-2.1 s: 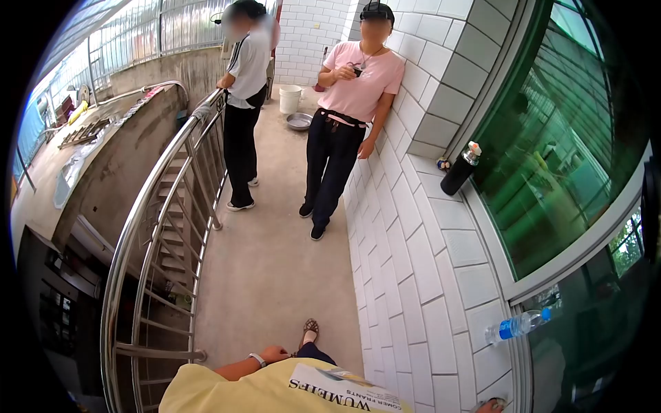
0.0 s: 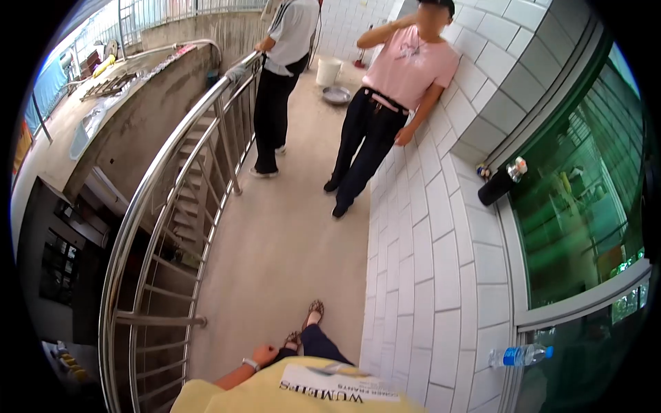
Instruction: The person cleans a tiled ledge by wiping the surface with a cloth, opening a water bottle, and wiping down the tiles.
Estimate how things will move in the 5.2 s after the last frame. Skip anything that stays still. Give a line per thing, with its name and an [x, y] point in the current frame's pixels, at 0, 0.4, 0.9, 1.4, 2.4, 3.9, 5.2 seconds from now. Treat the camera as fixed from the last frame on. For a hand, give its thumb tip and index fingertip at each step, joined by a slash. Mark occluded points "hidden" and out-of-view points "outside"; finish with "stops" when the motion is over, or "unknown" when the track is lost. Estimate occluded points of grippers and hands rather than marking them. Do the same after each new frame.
grey-green cleaning cloth: hidden hidden outside outside outside [493, 412] outside

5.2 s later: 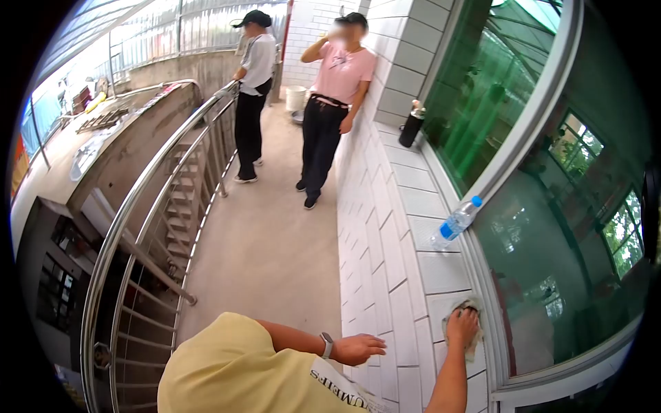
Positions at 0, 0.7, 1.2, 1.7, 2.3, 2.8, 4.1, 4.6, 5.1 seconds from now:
grey-green cleaning cloth: [464, 321] [445, 382] [444, 391] [453, 387] [449, 387] [454, 377] [468, 404] outside [480, 406]
left hand: [368, 352]/[385, 350] [232, 269]/[236, 260] [222, 344]/[225, 341] [209, 362]/[208, 356] [221, 375]/[222, 369] [225, 370]/[225, 365] [374, 359]/[377, 352] [439, 250]/[429, 221] [448, 253]/[440, 233]
right hand: [459, 309]/[468, 309] [448, 371]/[457, 371] [457, 371]/[463, 377] [456, 369]/[460, 374] [455, 369]/[459, 374] [457, 359]/[468, 362] [451, 409]/[461, 402] outside/[476, 412] [472, 410]/[479, 409]

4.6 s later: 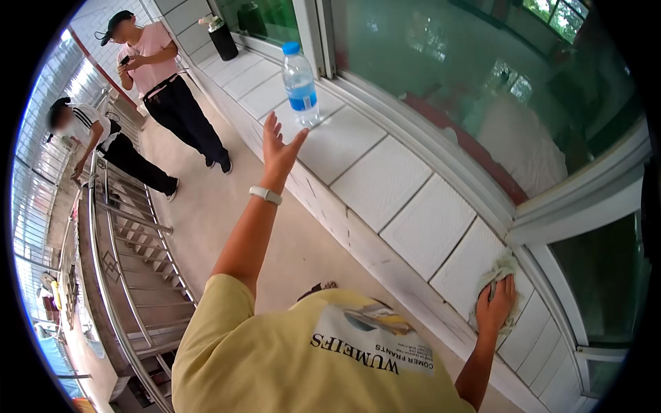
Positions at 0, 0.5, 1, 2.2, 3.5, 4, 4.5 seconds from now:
grey-green cleaning cloth: [498, 290] [498, 274] [497, 261] [540, 336] [525, 329] outside outside
clear water bottle with blue cap: [301, 87] [306, 95] [301, 261] outside outside outside outside
left hand: [307, 130]/[274, 111] [325, 122]/[301, 108] [324, 283]/[309, 248] outside/[337, 397] outside outside outside
right hand: [490, 285]/[501, 272] [491, 278]/[501, 270] [488, 276]/[498, 265] [535, 323]/[543, 316] [530, 327]/[534, 313] unknown

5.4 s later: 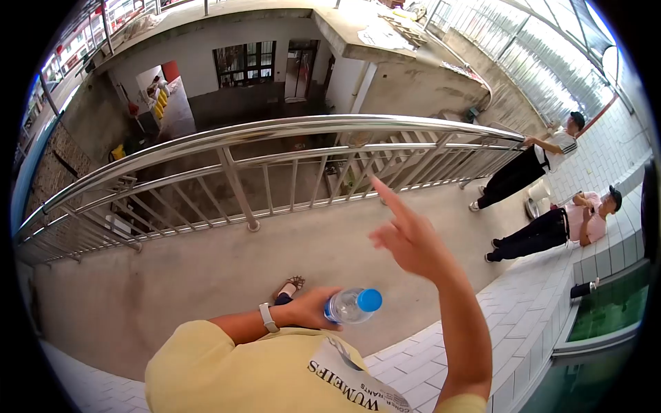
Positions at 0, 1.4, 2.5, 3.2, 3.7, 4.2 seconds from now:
clear water bottle with blue cap: [351, 306] [369, 224] [346, 236] [358, 239] [355, 238] [334, 228]
left hand: [341, 331]/[354, 298] [369, 251]/[377, 225] [344, 262]/[350, 230] [359, 263]/[359, 241] [351, 262]/[357, 234] [330, 251]/[335, 217]
right hand: [387, 226]/[382, 181] [564, 306]/[567, 287] [410, 283]/[414, 273] [415, 293]/[419, 286] [409, 289]/[412, 280] [389, 272]/[390, 264]

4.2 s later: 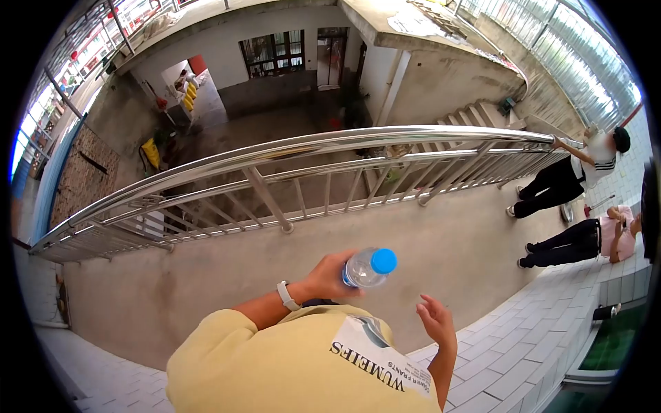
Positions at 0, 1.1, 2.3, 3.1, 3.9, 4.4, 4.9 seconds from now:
clear water bottle with blue cap: [367, 268] [385, 258] [413, 302] [429, 297] [428, 295] [421, 289] [402, 278]
left hand: [361, 292]/[369, 256] [388, 292]/[398, 260] [404, 321]/[415, 302] [431, 322]/[442, 297] [427, 323]/[437, 298] [418, 316]/[432, 291] [403, 299]/[415, 278]
right hand: [419, 305]/[422, 295] [505, 327]/[509, 319] [446, 329]/[466, 303] [584, 396]/[592, 370] [566, 326]/[574, 320] [537, 220]/[533, 193] [451, 347]/[451, 344]

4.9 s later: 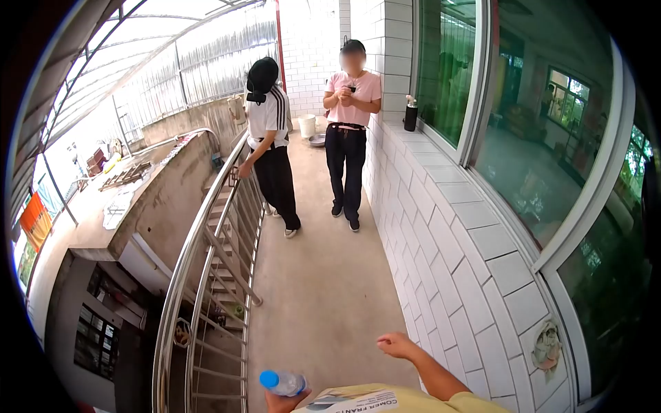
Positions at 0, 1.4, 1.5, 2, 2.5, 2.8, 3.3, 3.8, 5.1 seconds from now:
clear water bottle with blue cap: [284, 384] [303, 381] [306, 380] [315, 375] [302, 381] [280, 387] [267, 384] [263, 384] [277, 398]
left hand: [306, 386]/[289, 371] [323, 384]/[313, 369] [323, 388]/[314, 373] [336, 385]/[315, 359] [316, 387]/[300, 370] [293, 393]/[277, 377] [282, 391]/[268, 377] [285, 395]/[272, 379] [300, 410]/[282, 382]
right hand: [374, 341]/[373, 337] [296, 381]/[301, 365] [297, 383]/[301, 367] [299, 377]/[304, 366] [285, 373]/[277, 355] [344, 216]/[361, 197] [367, 239]/[385, 220] [258, 369]/[258, 360] [256, 391]/[261, 386]

